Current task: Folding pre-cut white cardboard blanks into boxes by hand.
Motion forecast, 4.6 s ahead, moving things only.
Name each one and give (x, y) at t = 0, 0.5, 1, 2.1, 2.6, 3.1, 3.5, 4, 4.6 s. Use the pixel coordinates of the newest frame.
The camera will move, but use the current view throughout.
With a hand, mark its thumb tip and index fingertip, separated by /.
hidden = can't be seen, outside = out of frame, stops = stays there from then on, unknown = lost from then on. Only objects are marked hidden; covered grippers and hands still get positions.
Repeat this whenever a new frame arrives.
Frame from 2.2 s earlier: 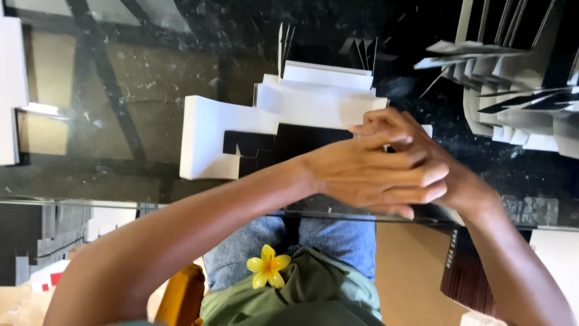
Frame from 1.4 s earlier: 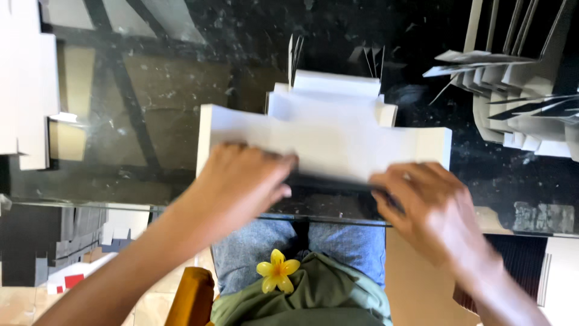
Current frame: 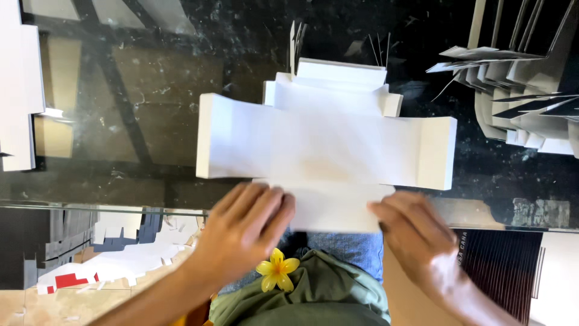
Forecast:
creased white-and-black box blanks: (326, 148) (330, 154) (333, 156) (330, 133) (332, 133) (329, 141) (328, 141) (331, 138) (331, 133)
left hand: (275, 197)/(289, 200) (272, 215)/(289, 204) (275, 221)/(299, 210) (285, 185)/(310, 166) (304, 181)/(314, 184) (301, 204)/(312, 183) (306, 214)/(310, 191) (269, 188)/(274, 181) (299, 197)/(307, 181)
right hand: (378, 209)/(373, 207) (379, 216)/(358, 211) (362, 215)/(342, 208) (340, 193)/(338, 160) (368, 181)/(348, 179) (356, 207)/(342, 186) (351, 212)/(342, 188) (332, 203)/(330, 177) (343, 186)/(317, 185)

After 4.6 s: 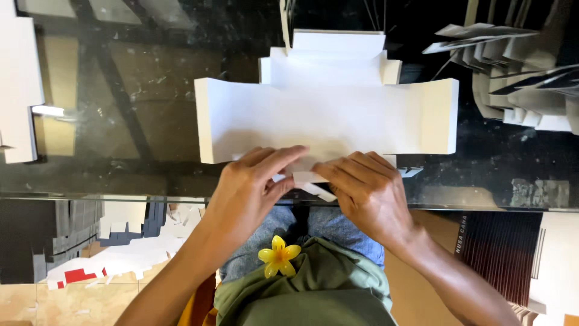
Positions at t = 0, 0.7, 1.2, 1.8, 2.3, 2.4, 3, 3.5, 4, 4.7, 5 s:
creased white-and-black box blanks: (327, 118) (326, 115) (328, 112) (335, 103) (323, 108) (317, 105) (323, 99) (313, 100) (317, 105) stops
left hand: (297, 182)/(305, 166) (296, 160)/(299, 165) (300, 164)/(301, 171) (301, 165)/(304, 165) (305, 168)/(302, 178) (306, 168)/(302, 179) (302, 177)/(302, 153) (251, 192)/(235, 155) (250, 170)/(244, 134) (254, 190)/(268, 153) (233, 190)/(234, 138)
right hand: (341, 170)/(315, 170) (396, 176)/(378, 168) (361, 168)/(361, 162) (408, 167)/(407, 155) (385, 153)/(388, 144) (388, 163)/(379, 146) (380, 185)/(369, 138) (322, 173)/(296, 155) (315, 183)/(267, 150) (348, 181)/(325, 138) (354, 74)/(361, 10)

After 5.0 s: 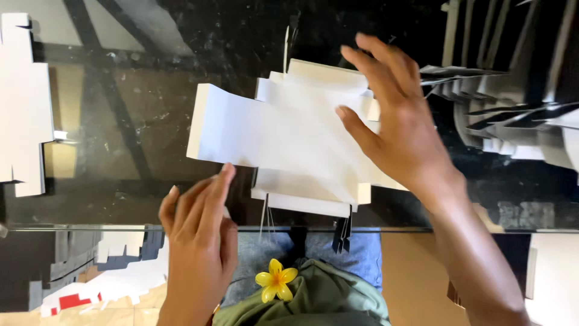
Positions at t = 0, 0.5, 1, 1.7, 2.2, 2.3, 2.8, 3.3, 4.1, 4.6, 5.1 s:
creased white-and-black box blanks: (309, 139) (324, 176) outside outside hidden hidden hidden hidden hidden hidden hidden
bunch of flat white-and-black box blanks: hidden hidden hidden hidden outside outside outside (54, 150) (3, 128) (12, 115) (9, 111)
left hand: (231, 219)/(233, 172) (293, 241)/(304, 238) outside (380, 96)/(451, 52) (54, 144)/outside (48, 143)/(6, 132) (103, 217)/(68, 171) (101, 245)/(87, 215) (101, 200)/(55, 161) (112, 178)/(75, 138) (103, 172)/(75, 150)
right hand: (341, 111)/(344, 58) (398, 144)/(398, 114) outside outside (407, 253)/(382, 237) (389, 253)/(365, 239) (359, 267)/(340, 256) (349, 274)/(329, 259) (351, 254)/(330, 240) stops

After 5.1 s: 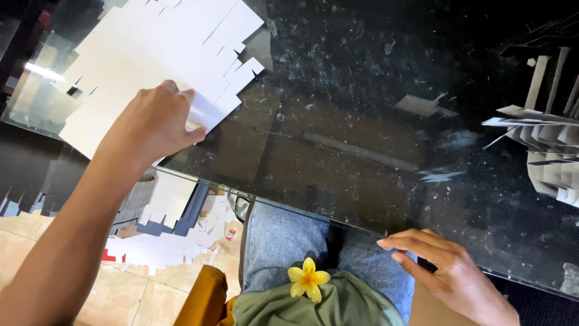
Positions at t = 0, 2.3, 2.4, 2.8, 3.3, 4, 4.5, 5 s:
bunch of flat white-and-black box blanks: (158, 65) (164, 35) (291, 32) (383, 16) (472, 33) (482, 22) (479, 23) (468, 22)
left hand: (201, 130)/(186, 108) (69, 47)/(62, 37) outside (288, 29)/(283, 18) (370, 35)/outside (361, 29)/(342, 27) (357, 38)/(336, 61) (362, 40)/(333, 50)
right hand: (397, 261)/(380, 244) (418, 164)/(437, 102) (435, 103)/(484, 34) (513, 37)/outside (562, 76)/outside outside (572, 46)/outside (530, 66)/outside

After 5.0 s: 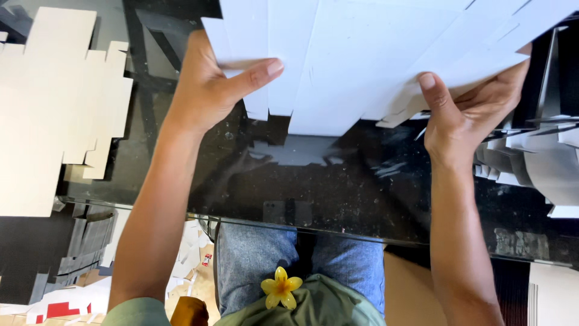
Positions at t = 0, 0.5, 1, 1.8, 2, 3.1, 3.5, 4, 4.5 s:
bunch of flat white-and-black box blanks: (366, 43) (365, 40) (366, 40) (317, 112) (316, 124) (308, 131) (315, 125) stops
left hand: (280, 65)/(257, 76) (283, 66)/(278, 30) (280, 59)/(278, 58) (273, 106)/(274, 101) (278, 115)/(278, 112) (267, 190)/(289, 172) (288, 173)/(284, 130) (283, 170)/(315, 120) (296, 168)/(310, 153)
right hand: (425, 73)/(509, 25) (422, 72)/(528, 35) (421, 69)/(520, 28) (354, 218)/(351, 172) (347, 197)/(335, 184) (352, 199)/(323, 182) (326, 182)/(354, 154) (327, 181)/(320, 117) (342, 181)/(341, 149)

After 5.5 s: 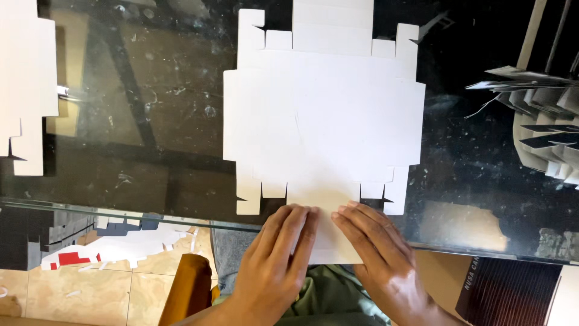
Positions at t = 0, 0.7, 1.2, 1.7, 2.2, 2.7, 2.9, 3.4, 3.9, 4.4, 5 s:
bunch of flat white-and-black box blanks: (324, 118) (325, 120) (338, 120) (339, 122) (333, 116) (335, 116) (340, 118) (353, 115) (355, 117) (349, 130) (345, 145)
left hand: (303, 229)/(312, 210) (308, 196)/(325, 120) (317, 241)/(315, 245) (306, 235)/(320, 220) (318, 209)/(339, 154) (311, 203)/(322, 173) (309, 199)/(320, 189) (297, 218)/(315, 191) (311, 232)/(332, 201) (264, 111)/(289, 84) (257, 143)/(233, 131)
right hand: (382, 241)/(335, 217) (340, 193)/(342, 126) (368, 239)/(348, 236) (371, 240)/(343, 229) (343, 208)/(337, 167) (346, 209)/(347, 177) (360, 209)/(347, 182) (373, 235)/(348, 208) (335, 238)/(344, 206) (367, 239)/(344, 232) (551, 202)/(548, 201)

